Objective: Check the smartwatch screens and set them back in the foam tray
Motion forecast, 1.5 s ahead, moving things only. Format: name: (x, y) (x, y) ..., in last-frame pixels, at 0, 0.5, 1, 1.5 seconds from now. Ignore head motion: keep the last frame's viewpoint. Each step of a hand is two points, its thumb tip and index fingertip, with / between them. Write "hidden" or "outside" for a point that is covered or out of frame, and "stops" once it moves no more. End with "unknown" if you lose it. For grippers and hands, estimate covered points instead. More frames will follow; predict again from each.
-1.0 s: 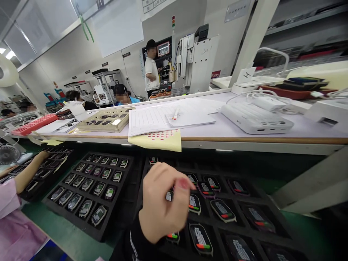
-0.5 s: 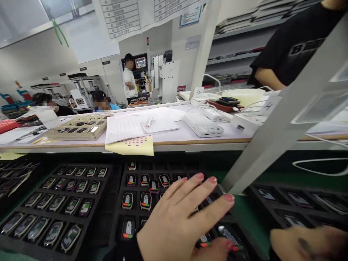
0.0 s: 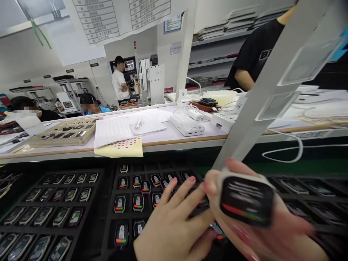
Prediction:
cream-cased smartwatch: (246, 199) (181, 169) (181, 169) (190, 168)
left hand: (214, 234)/(222, 215) (125, 170)/(122, 196) (113, 167)/(108, 191) (136, 204)/(131, 187)
right hand: (236, 185)/(201, 158) (176, 173)/(170, 155) (177, 170)/(170, 157) (188, 168)/(179, 157)

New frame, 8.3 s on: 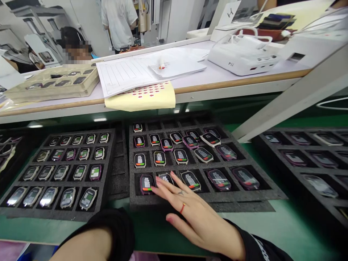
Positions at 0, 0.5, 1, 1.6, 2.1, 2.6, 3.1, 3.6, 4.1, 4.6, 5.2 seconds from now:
right hand: (168, 210)/(153, 187) (191, 204)/(179, 183) (223, 208)/(218, 184) (215, 213)/(225, 192) (238, 229)/(242, 210) (242, 232)/(235, 211) (294, 217)/(285, 216) (293, 202)/(292, 196) (286, 197)/(282, 188) (278, 195)/(274, 186) (271, 173)/(267, 175)

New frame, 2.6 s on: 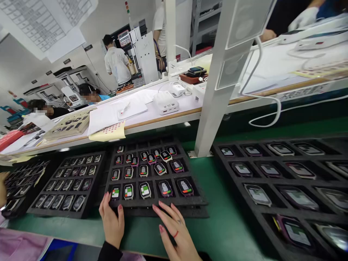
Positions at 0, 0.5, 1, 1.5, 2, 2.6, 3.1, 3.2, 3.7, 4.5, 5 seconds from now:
left hand: (118, 204)/(107, 193) (116, 205)/(110, 193) (115, 208)/(114, 196) (113, 207)/(109, 194) (110, 205)/(110, 196) (109, 199)/(108, 189) (114, 206)/(104, 189) (115, 207)/(106, 189) (115, 203)/(107, 187) (116, 206)/(108, 189) (116, 206)/(110, 191)
right hand: (164, 226)/(155, 208) (199, 216)/(194, 215) (212, 207)/(215, 203) (217, 205)/(215, 197) (213, 204)/(209, 195) (212, 185)/(212, 187) (233, 210)/(235, 206) (236, 213)/(240, 208) (232, 213)/(237, 208) (232, 212)/(237, 209) (231, 211)/(235, 211)

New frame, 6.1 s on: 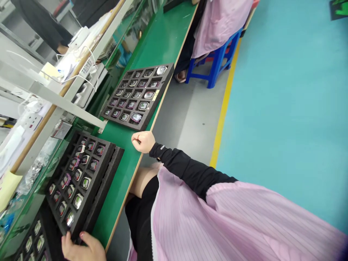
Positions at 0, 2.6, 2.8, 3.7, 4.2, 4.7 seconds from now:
left hand: (88, 230)/(67, 230) (69, 258)/(78, 245) outside/(79, 248) unknown

